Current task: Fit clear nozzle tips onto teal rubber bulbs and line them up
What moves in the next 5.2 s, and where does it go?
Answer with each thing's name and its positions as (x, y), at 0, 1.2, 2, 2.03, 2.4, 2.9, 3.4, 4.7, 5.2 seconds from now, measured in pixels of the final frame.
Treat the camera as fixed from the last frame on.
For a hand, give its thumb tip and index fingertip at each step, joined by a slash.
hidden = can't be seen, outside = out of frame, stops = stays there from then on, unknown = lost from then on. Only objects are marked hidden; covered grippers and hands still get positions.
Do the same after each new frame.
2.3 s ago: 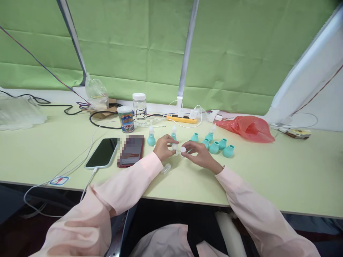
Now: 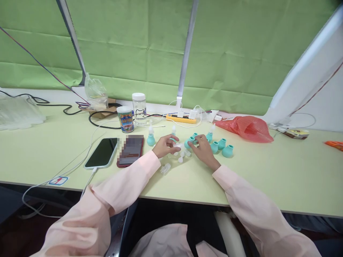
teal rubber bulb: (189, 143) (189, 151) (191, 151) (191, 151) (192, 154) (195, 152) stops
clear nozzle tip: (178, 146) (181, 148) (181, 151) (181, 151) (183, 153) (186, 145) (185, 148) stops
left hand: (182, 149)/(180, 142) (181, 147)/(181, 149) (182, 153)/(183, 149) (182, 153)/(183, 149) (185, 156)/(187, 151) (180, 144)/(182, 138) (182, 151)/(182, 150) (179, 149)/(179, 145) (179, 149)/(180, 146)
right hand: (190, 143)/(192, 141) (184, 154)/(184, 147) (184, 156)/(183, 151) (183, 156)/(183, 152) (185, 161)/(183, 155) (188, 148)/(186, 148) (187, 152)/(186, 150) (184, 153)/(184, 149) (183, 153)/(185, 150)

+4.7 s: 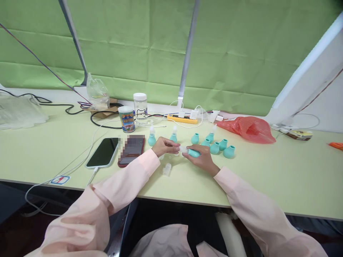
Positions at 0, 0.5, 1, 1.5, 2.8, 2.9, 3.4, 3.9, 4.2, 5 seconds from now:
teal rubber bulb: (194, 153) (195, 152) (199, 146) (192, 145) stops
clear nozzle tip: (183, 149) (184, 149) (186, 141) (194, 136) stops
clear nozzle tip: hidden hidden hidden (190, 154) (190, 152) (191, 150) (183, 150) (184, 150) (184, 150) (186, 146)
left hand: (180, 150)/(180, 146) (181, 150)/(181, 147) (181, 145)/(181, 137) (177, 150)/(179, 147) (170, 156)/(173, 158) (171, 155)/(175, 155) (182, 150)/(181, 148) (183, 148)/(182, 145) (181, 148)/(185, 145) (182, 151)/(183, 142)
right hand: (185, 154)/(186, 150) (184, 153)/(186, 150) (189, 146)/(189, 142) (193, 140)/(193, 140) (189, 154)/(185, 146) (189, 151)/(186, 143) (186, 154)/(181, 145) (187, 152)/(181, 146) (188, 150)/(183, 145) (188, 148)/(185, 143)

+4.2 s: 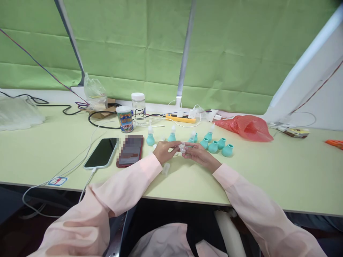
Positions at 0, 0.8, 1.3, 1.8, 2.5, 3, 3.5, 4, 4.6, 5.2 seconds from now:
teal rubber bulb: (204, 143) (204, 143) (204, 143) (204, 143) (204, 145) (198, 140) (189, 148) (192, 150) stops
left hand: (179, 147)/(182, 144) (179, 150)/(181, 141) (182, 145)/(181, 141) (180, 148)/(180, 146) (180, 145)/(182, 139) (180, 147)/(174, 144) (177, 143)/(171, 143) (180, 146)/(181, 146) (182, 151)/(182, 152) (184, 149)/(185, 151)
right hand: (186, 149)/(181, 144) (186, 146)/(183, 141) (184, 151)/(185, 144) (199, 139)/(198, 134) (205, 144)/(208, 141) (200, 138)/(204, 135) (186, 148)/(185, 145) (186, 151)/(187, 147) (185, 154)/(186, 150) (185, 155)/(187, 152)

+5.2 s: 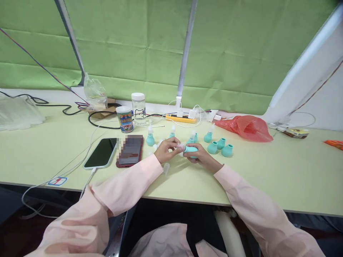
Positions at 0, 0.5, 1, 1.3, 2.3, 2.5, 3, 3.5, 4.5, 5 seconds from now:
left hand: (184, 150)/(185, 151) (184, 151)/(185, 153) (182, 147)/(184, 147) (178, 152)/(179, 149) (177, 145)/(176, 138) (177, 145)/(176, 141) (176, 144)/(175, 143) (177, 150)/(175, 148) (178, 153)/(176, 149) (179, 152)/(177, 149)
right hand: (185, 156)/(187, 152) (182, 155)/(186, 152) (186, 149)/(186, 148) (188, 146)/(187, 147) (185, 152)/(186, 150) (186, 151)/(187, 149) (183, 153)/(185, 149) (184, 156)/(187, 155) stops

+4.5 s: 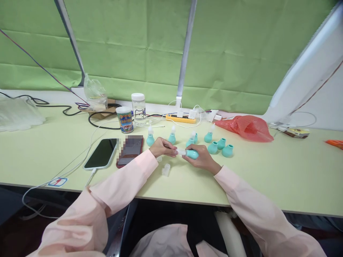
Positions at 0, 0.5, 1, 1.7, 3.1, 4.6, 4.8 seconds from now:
teal rubber bulb: (192, 154) (192, 153) (195, 149) (196, 149) (203, 148) stops
clear nozzle tip: (181, 152) (181, 151) (184, 146) (199, 137) (208, 138) stops
clear nozzle tip: (166, 170) (166, 170) (166, 170) (166, 170) hidden (185, 142) (184, 144)
left hand: (178, 153)/(176, 150) (179, 153)/(177, 149) (181, 147)/(181, 140) (174, 151)/(177, 149) (175, 167)/(172, 165) (176, 155)/(178, 157) (176, 155)/(178, 156)
right hand: (185, 156)/(186, 153) (184, 156)/(186, 152) (186, 152)/(188, 148) (196, 142)/(199, 144) (203, 133)/(206, 136) (186, 146)/(185, 141) (186, 146)/(183, 139)

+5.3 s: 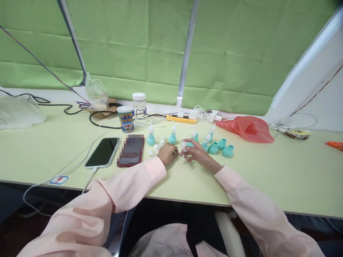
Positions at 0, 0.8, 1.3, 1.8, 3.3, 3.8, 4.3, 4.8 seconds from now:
left hand: (179, 153)/(177, 154) (181, 147)/(181, 147) (183, 148)/(183, 146) (181, 148)/(186, 142) (183, 145)/(182, 144) (183, 150)/(184, 148) (183, 149)/(182, 147) (179, 145)/(181, 142)
right hand: (186, 148)/(183, 143) (186, 148)/(186, 144) (187, 147)/(187, 144) (188, 145)/(189, 143) (184, 152)/(187, 146) (183, 157)/(184, 150) (185, 155)/(183, 147) (212, 137)/(210, 136)

